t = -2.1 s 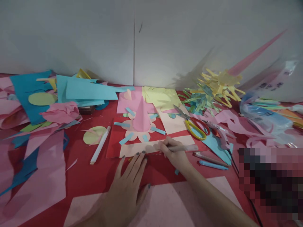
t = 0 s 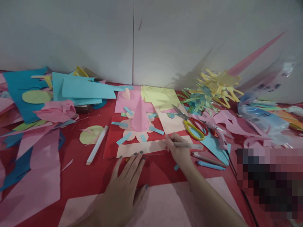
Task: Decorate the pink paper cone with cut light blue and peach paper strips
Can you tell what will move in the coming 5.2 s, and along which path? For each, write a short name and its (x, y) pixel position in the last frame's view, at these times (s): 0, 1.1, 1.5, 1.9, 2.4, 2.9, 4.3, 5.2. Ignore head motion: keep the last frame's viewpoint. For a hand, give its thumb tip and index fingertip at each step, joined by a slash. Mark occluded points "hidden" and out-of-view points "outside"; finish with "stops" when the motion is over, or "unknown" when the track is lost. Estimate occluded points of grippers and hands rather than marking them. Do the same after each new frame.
right hand: (167, 136)/(172, 146) (170, 135)/(175, 144) (171, 135)/(176, 144) (172, 135)/(177, 143) (173, 134)/(178, 143) (174, 134)/(179, 142) (169, 140)/(175, 149) (172, 139)/(176, 147)

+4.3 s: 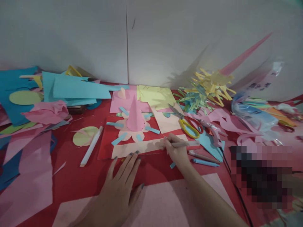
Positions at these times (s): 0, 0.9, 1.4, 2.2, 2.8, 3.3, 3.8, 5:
grey-brown marker pen: (182, 144) (183, 143) (184, 141) (182, 137) (188, 142) (189, 143) (187, 144) (194, 143)
left hand: (140, 183)/(142, 160) (139, 183)/(141, 161) (139, 183)/(141, 161) (176, 179)/(167, 157) stops
right hand: (165, 139)/(170, 148) (167, 138)/(172, 146) (168, 138)/(172, 145) (171, 132)/(175, 141) (170, 135)/(177, 144) (172, 136)/(178, 145) (169, 137)/(176, 145) (175, 134)/(178, 144)

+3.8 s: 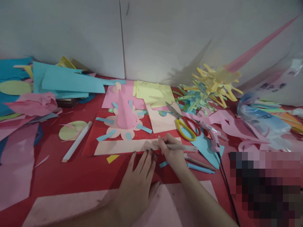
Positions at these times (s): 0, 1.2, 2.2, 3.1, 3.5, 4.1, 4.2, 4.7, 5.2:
grey-brown marker pen: (178, 147) (186, 147) (175, 146) (178, 146) (180, 145) (183, 144) (183, 144) (185, 144) (188, 143)
right hand: (160, 138)/(166, 147) (166, 135)/(168, 146) (158, 136)/(164, 147) (162, 136)/(165, 146) (164, 136)/(168, 146) (167, 136)/(171, 146) (167, 136)/(172, 146) (170, 136)/(174, 146) (173, 136)/(177, 144)

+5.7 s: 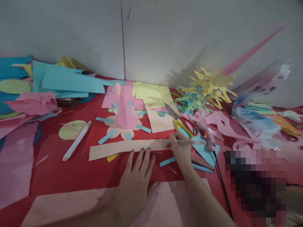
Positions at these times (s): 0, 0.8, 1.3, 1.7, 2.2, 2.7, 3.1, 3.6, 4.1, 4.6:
grey-brown marker pen: (187, 142) (187, 142) (192, 141) (191, 140) (191, 140) (192, 140) (177, 149) (178, 149) stops
right hand: (172, 135)/(175, 144) (173, 134)/(177, 143) (176, 135)/(181, 142) (176, 135)/(180, 143) (176, 136)/(181, 142) (178, 135)/(183, 141) (163, 139)/(166, 150) (162, 141)/(165, 150) (163, 141)/(168, 150) (164, 141)/(169, 149)

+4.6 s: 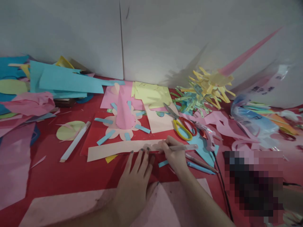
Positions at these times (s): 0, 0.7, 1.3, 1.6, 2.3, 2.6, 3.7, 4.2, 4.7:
grey-brown marker pen: (179, 148) (181, 145) (184, 144) (185, 144) (196, 144) (197, 144) (220, 151) (179, 124) (177, 126)
left hand: (158, 179)/(153, 158) (159, 179)/(154, 158) (158, 180)/(154, 158) (159, 179)/(154, 158) (158, 179)/(154, 158) (159, 179)/(154, 159) (159, 179)/(155, 158) (139, 164)/(145, 153) (111, 115)/(109, 109)
right hand: (164, 141)/(168, 149) (167, 140)/(172, 147) (169, 140)/(174, 146) (170, 140)/(175, 147) (178, 141)/(183, 148) (179, 141)/(185, 148) (187, 133)/(189, 144) (177, 122)/(175, 116) (211, 135)/(212, 139)

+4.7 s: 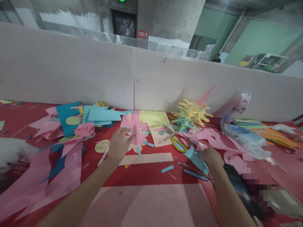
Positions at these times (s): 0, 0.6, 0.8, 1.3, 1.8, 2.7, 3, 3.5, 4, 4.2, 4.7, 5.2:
long peach paper strip: (143, 159) (146, 158) (148, 142) (157, 145) (154, 150) (156, 153) (155, 156) (155, 147) (161, 150) (158, 149) (159, 156) hidden
left hand: (132, 134)/(130, 130) (139, 159)/(140, 159) (143, 148)/(143, 150) (148, 148)/(150, 152) (148, 137)/(143, 130) (149, 144)/(156, 148) (152, 145)/(158, 146) (153, 144)/(154, 146) (158, 155)/(160, 154) (147, 139)/(148, 139) (140, 139)/(137, 144) (139, 140)/(137, 145)
right hand: (201, 147)/(204, 151) (196, 145)/(198, 147) (182, 145)/(180, 155) (175, 141)/(176, 145) (161, 157)/(161, 162) (161, 152)/(160, 151) (160, 152)/(158, 154) (160, 150)/(159, 151) (166, 149)/(162, 151) (164, 147)/(160, 145) (161, 152)/(158, 155) (152, 146)/(150, 144)

